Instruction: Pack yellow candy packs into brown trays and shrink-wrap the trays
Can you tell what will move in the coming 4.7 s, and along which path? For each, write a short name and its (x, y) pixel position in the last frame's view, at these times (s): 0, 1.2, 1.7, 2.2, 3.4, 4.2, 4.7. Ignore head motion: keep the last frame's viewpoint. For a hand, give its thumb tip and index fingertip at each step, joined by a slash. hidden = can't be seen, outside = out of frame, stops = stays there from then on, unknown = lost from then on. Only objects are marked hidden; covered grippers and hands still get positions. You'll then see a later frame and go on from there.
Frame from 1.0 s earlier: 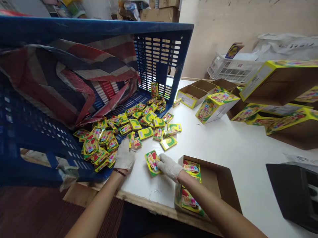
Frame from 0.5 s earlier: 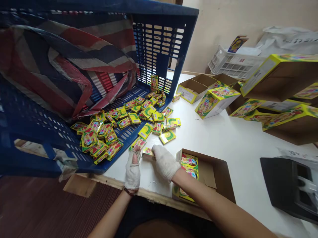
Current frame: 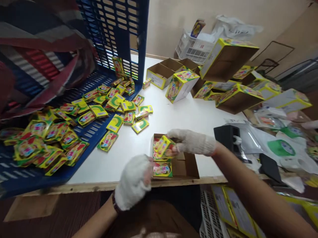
small stack of yellow candy packs: (163, 146) (180, 171) stops
yellow candy pack: (107, 141) (111, 141) (128, 139) (125, 136) hidden (179, 156) (179, 156)
yellow candy pack: (115, 123) (115, 123) (115, 124) (123, 139) hidden hidden hidden
yellow candy pack: (140, 126) (140, 126) (140, 126) (140, 126) (140, 126) (149, 124) (126, 139)
yellow candy pack: (129, 118) (129, 118) (129, 118) (129, 118) (129, 118) (131, 116) (124, 135)
left hand: (150, 171)/(152, 161) (110, 150)/(106, 143) (119, 136)/(117, 127) (114, 140)/(119, 138) unknown
right hand: (168, 150)/(160, 143) (145, 149)/(148, 154) (133, 143)/(132, 139) (126, 136)/(124, 132) unknown

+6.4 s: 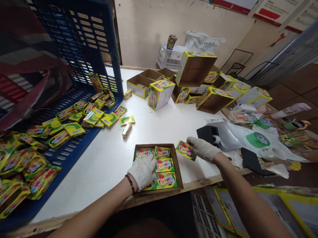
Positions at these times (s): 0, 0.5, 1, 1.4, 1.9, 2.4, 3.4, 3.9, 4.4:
yellow candy pack: (186, 150) (184, 154) (184, 154) (184, 154) (184, 154) (184, 154) (169, 148) (158, 155) (154, 154)
brown cardboard tray: (157, 168) (157, 168) (157, 168) (157, 168) (157, 168) (157, 168) (157, 168) (157, 168) (142, 169)
left hand: (152, 169)/(154, 166) (152, 173)/(153, 165) (153, 175)/(153, 167) (153, 175)/(153, 166) (153, 175)/(153, 166) (153, 176)/(153, 166) (162, 177)/(163, 166) (160, 183)/(159, 175) (132, 137)/(130, 137)
right hand: (189, 146)/(187, 147) (156, 156)/(155, 156) (159, 156)/(157, 154) (156, 157)/(156, 155) (159, 157)/(158, 154) (164, 161)/(160, 160) (175, 154)/(172, 145) (163, 160)/(160, 157) (151, 171)/(148, 159)

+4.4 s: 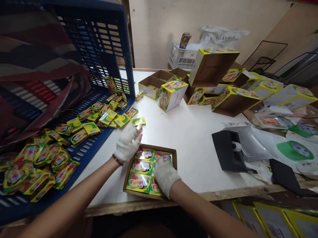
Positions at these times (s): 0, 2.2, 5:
brown cardboard tray: (151, 172) (152, 180) (152, 180)
left hand: (142, 138)/(140, 138) (125, 178)/(130, 162) unknown
right hand: (160, 174)/(157, 162) (142, 186)/(139, 189) (111, 160)/(110, 146)

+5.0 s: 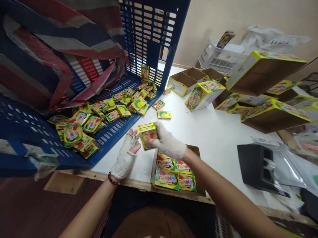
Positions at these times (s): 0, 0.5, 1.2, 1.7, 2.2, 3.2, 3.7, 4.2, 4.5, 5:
small stack of yellow candy packs: (148, 135) (164, 164) (167, 163) stops
yellow candy pack: hidden hidden (148, 124) (147, 130) (133, 142) (179, 143) (166, 149) (163, 149) hidden hidden
yellow candy pack: hidden (112, 117) (112, 117) (110, 120) (131, 144) (157, 140) (174, 177) (174, 172) (172, 150) (167, 149)
right hand: (150, 142)/(148, 129) (164, 158)/(161, 158) (155, 125)/(152, 127) (149, 125)/(147, 127) (135, 141)/(133, 141) (185, 143)/(183, 141) (174, 146)/(172, 147) (174, 157)/(168, 151) (186, 150)/(184, 145) (173, 151)/(170, 152)

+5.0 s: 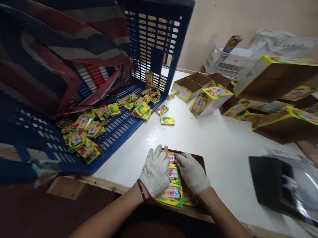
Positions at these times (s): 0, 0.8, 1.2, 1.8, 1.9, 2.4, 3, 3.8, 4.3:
yellow candy pack: hidden (139, 132) (181, 165) (189, 176) (189, 176) (189, 176) hidden hidden hidden
yellow candy pack: hidden hidden hidden (76, 141) (75, 139) (159, 153) (204, 176) (200, 181) (209, 182)
yellow candy pack: hidden hidden hidden hidden hidden hidden hidden (103, 128) (174, 160)
left hand: (171, 169)/(172, 161) (137, 133)/(134, 125) (182, 170)/(181, 152) (105, 132)/(101, 127) (106, 131)/(102, 128) (150, 148)/(150, 142) (181, 166)/(176, 154) (108, 128)/(106, 130) (179, 156)/(171, 151)
right hand: (177, 160)/(173, 161) (166, 174)/(164, 159) (194, 162)/(184, 153) (200, 196)/(189, 191) (197, 193)/(190, 189) (202, 194)/(199, 191) (191, 185)/(189, 184) (200, 169)/(196, 168) (196, 175)/(194, 172)

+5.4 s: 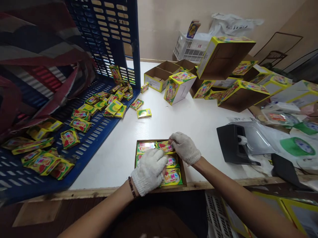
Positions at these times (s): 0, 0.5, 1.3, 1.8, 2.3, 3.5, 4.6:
yellow candy pack: (166, 146) (171, 145) (173, 149) (165, 147) stops
yellow candy pack: (70, 138) (70, 138) (70, 138) (70, 138) (70, 138) (163, 155) (165, 161)
left hand: (164, 163)/(166, 163) (165, 153)/(166, 151) (168, 145)/(166, 145) (120, 114)/(118, 112) (130, 143)/(127, 132) (154, 160)/(166, 144) unknown
right hand: (172, 140)/(168, 142) (176, 144)/(173, 139) (177, 152)/(171, 150) (166, 151)/(160, 148) (176, 169)/(173, 171) (172, 149)/(166, 141) (169, 129)/(166, 123)

